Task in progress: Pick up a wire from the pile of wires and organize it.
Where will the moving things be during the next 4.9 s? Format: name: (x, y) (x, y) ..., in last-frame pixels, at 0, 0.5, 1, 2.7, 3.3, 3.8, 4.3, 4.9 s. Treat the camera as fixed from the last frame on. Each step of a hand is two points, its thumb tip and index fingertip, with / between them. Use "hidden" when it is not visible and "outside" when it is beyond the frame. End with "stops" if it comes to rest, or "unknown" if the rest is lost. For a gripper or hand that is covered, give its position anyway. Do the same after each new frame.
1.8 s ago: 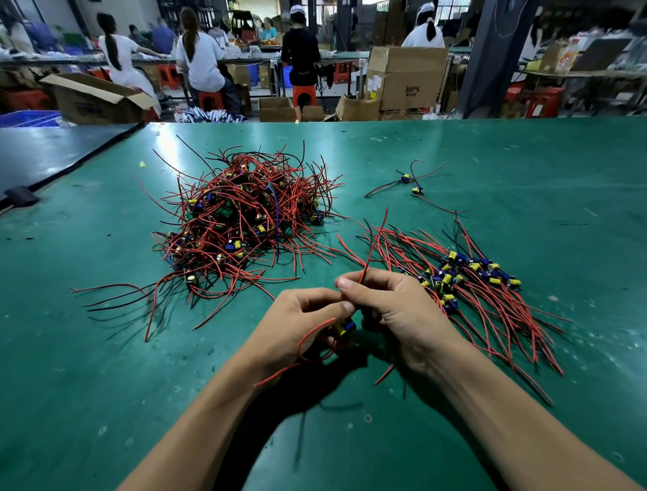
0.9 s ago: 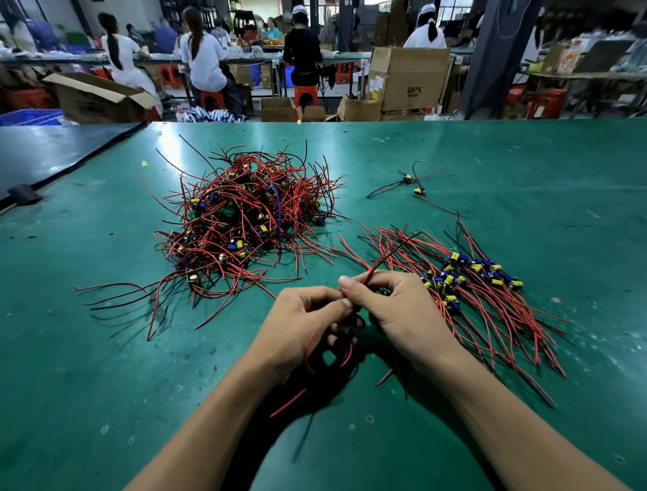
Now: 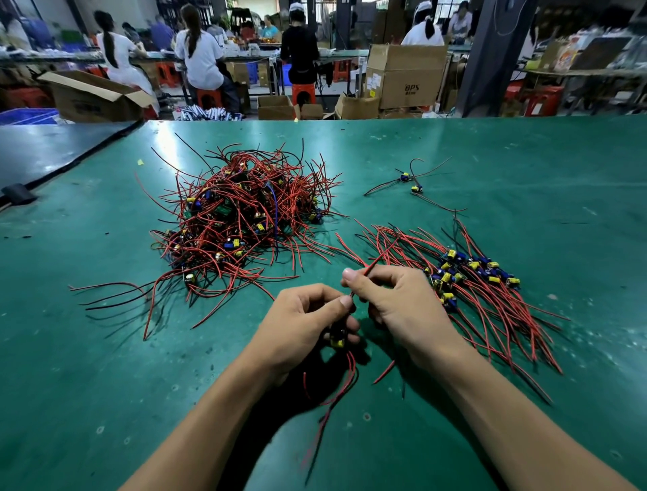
red wire with blue-yellow module: (338, 339) (337, 346) (325, 315) (366, 289) (348, 340) (343, 328) (348, 348) (337, 337)
small bunch of red wires: (388, 368) (400, 353) (397, 358) (398, 361) (406, 372) (402, 384) (409, 375) (407, 382)
left hand: (350, 301)/(352, 312) (360, 315)/(359, 325) (327, 279)/(331, 286) (369, 320)/(364, 286) (364, 324)/(361, 318) (353, 301)/(351, 312) (366, 325)/(355, 331) (353, 305)/(358, 319)
right hand: (349, 267)/(352, 289) (395, 241)/(384, 267) (365, 254)/(351, 269) (368, 253)/(359, 272) (363, 251)/(353, 276) (340, 270)/(335, 300) (371, 249)/(359, 277) (347, 263)/(337, 288)

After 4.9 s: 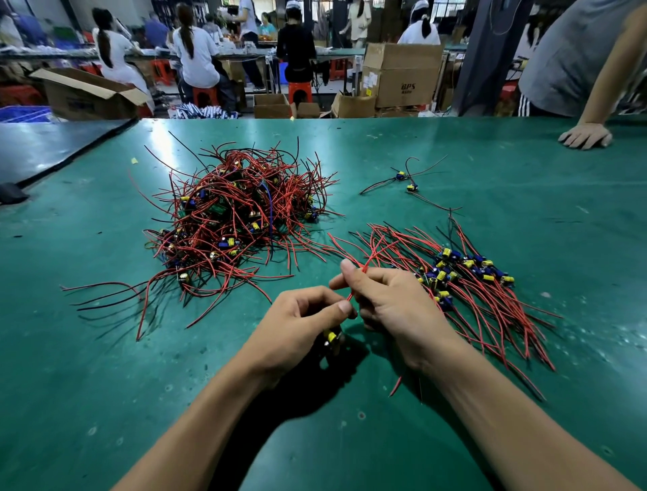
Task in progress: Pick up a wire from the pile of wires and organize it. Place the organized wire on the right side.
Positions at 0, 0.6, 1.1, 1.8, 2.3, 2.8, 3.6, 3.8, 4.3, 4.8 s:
red wire with blue-yellow module: (333, 337) (318, 334) (316, 339) (348, 292) (394, 283) hidden hidden hidden hidden hidden
small bunch of red wires: (402, 382) (408, 358) (407, 357) (364, 377) (390, 288) (380, 290) (385, 278) (397, 262) (431, 257) (429, 263)
left hand: (349, 305)/(353, 318) (342, 306)/(344, 318) (343, 312)/(347, 321) (308, 259)/(340, 275) (311, 265)/(341, 286) (309, 266)/(339, 290) (312, 266)/(340, 290) (312, 267)/(340, 290) (313, 267)/(340, 289) (282, 269)/(282, 265)
right hand: (342, 262)/(332, 288) (385, 229)/(364, 269) (373, 254)/(394, 282) (331, 296)/(333, 280) (370, 288)/(391, 254) (379, 269)/(395, 249) (367, 287)/(387, 259) (378, 269)/(400, 240) (414, 260)/(445, 236) (309, 257)/(312, 256)

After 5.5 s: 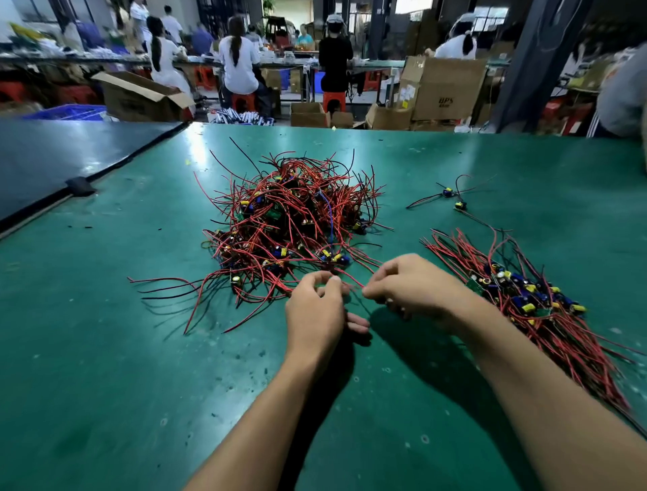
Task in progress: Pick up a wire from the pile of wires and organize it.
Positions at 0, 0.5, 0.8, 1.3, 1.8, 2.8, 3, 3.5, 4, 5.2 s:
red wire with blue-yellow module: (341, 260) (362, 308) (356, 299) (345, 316) (362, 302) (406, 340) (400, 345) (401, 345) (399, 351) (387, 351)
red wire with blue-yellow module: hidden (377, 313) (371, 303) (367, 281) (385, 281) stops
left hand: (337, 279)/(340, 281) (354, 294)/(354, 313) (350, 286)/(354, 303) (351, 290)/(338, 279) (362, 270)/(377, 284) (418, 327)/(416, 315) (404, 325)/(411, 323) (406, 319)/(414, 329) (407, 321)/(419, 328) (403, 324)/(407, 337)
right hand: (364, 297)/(372, 300) (386, 328)/(398, 336) (374, 311)/(378, 287) (373, 272)/(371, 279) (384, 298)/(381, 278) (415, 292)/(406, 299) (407, 290)/(397, 298) (400, 292)/(392, 305) (428, 277)/(434, 289) (436, 269)/(410, 288)

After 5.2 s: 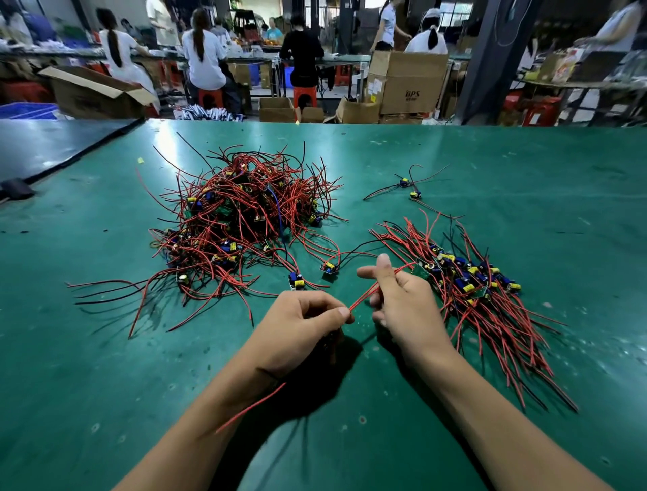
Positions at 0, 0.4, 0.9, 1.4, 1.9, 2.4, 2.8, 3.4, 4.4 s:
red wire with blue-yellow module: (332, 339) (328, 343) (323, 345) (320, 340) (314, 314) (314, 286) (330, 273) (354, 329) (329, 350)
left hand: (345, 312)/(348, 324) (344, 316)/(343, 330) (346, 319)/(345, 331) (343, 318)/(345, 330) (318, 283)/(322, 290) (307, 267)/(306, 263) (326, 285)/(335, 282) (358, 320)/(352, 305) (356, 306)/(356, 323)
right hand: (378, 256)/(356, 277) (356, 274)/(350, 287) (388, 254)/(380, 280) (396, 255)/(379, 272) (381, 248)/(369, 278) (322, 286)/(331, 314) (348, 267)/(351, 301) (356, 268)/(353, 286) (347, 270)/(337, 294)

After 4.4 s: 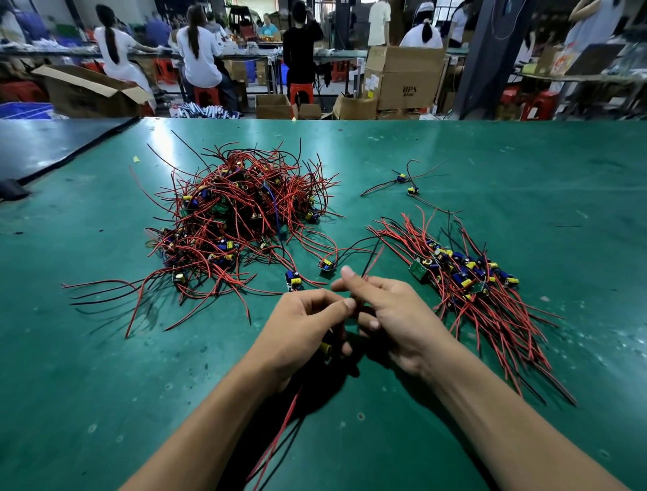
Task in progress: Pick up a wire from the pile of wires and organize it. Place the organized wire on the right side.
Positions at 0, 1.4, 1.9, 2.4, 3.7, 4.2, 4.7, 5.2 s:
red wire with blue-yellow module: (327, 347) (323, 314) (329, 307) (331, 299) (407, 361) (410, 356) (410, 358) (409, 362)
red wire with blue-yellow module: (293, 279) hidden hidden hidden (344, 295) (362, 304) (348, 330) (341, 347)
left hand: (352, 303)/(353, 320) (300, 256)/(335, 276) (271, 243)/(330, 264) (268, 241)/(327, 254) (350, 307)/(342, 299) (368, 304)/(365, 295) (358, 307)/(356, 313) (360, 316)/(349, 323)
right hand: (343, 267)/(334, 291) (380, 238)/(347, 268) (355, 260)/(343, 280) (324, 298)/(335, 290) (341, 272)/(336, 282) (354, 269)/(356, 269) (347, 282)/(347, 285) (351, 271)/(345, 273)

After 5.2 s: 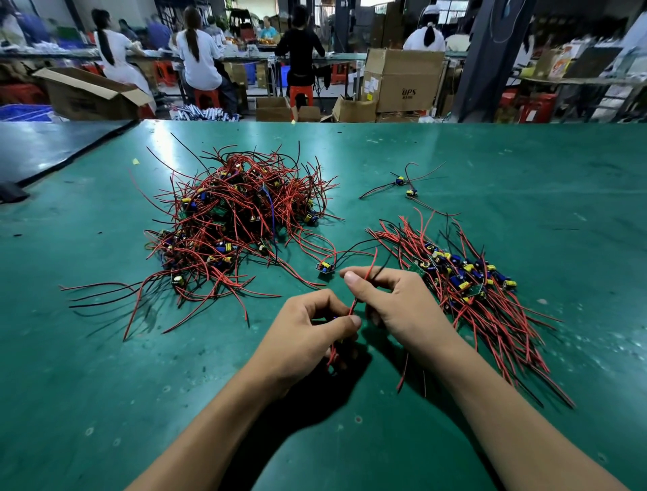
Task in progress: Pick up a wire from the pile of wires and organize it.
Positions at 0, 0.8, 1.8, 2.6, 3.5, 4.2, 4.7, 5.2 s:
red wire with blue-yellow module: (406, 364) (408, 349) (408, 349) (408, 354) (410, 349) (411, 294) (403, 377) (402, 379)
red wire with blue-yellow module: (339, 349) (326, 334) (328, 342) (326, 339) (323, 341) (315, 275) (343, 284) (343, 323)
left hand: (358, 319)/(347, 326) (353, 302)/(344, 315) (358, 317)/(345, 324) (355, 313)/(343, 320) (356, 315)/(347, 323) (313, 268)/(322, 251) (325, 272)/(346, 285) (349, 305)/(353, 302)
right hand: (349, 274)/(343, 275) (368, 248)/(370, 270) (370, 253)/(366, 265) (396, 235)/(369, 260) (385, 246)/(388, 276) (325, 288)/(333, 292) (357, 261)/(362, 292) (337, 275)/(332, 287)

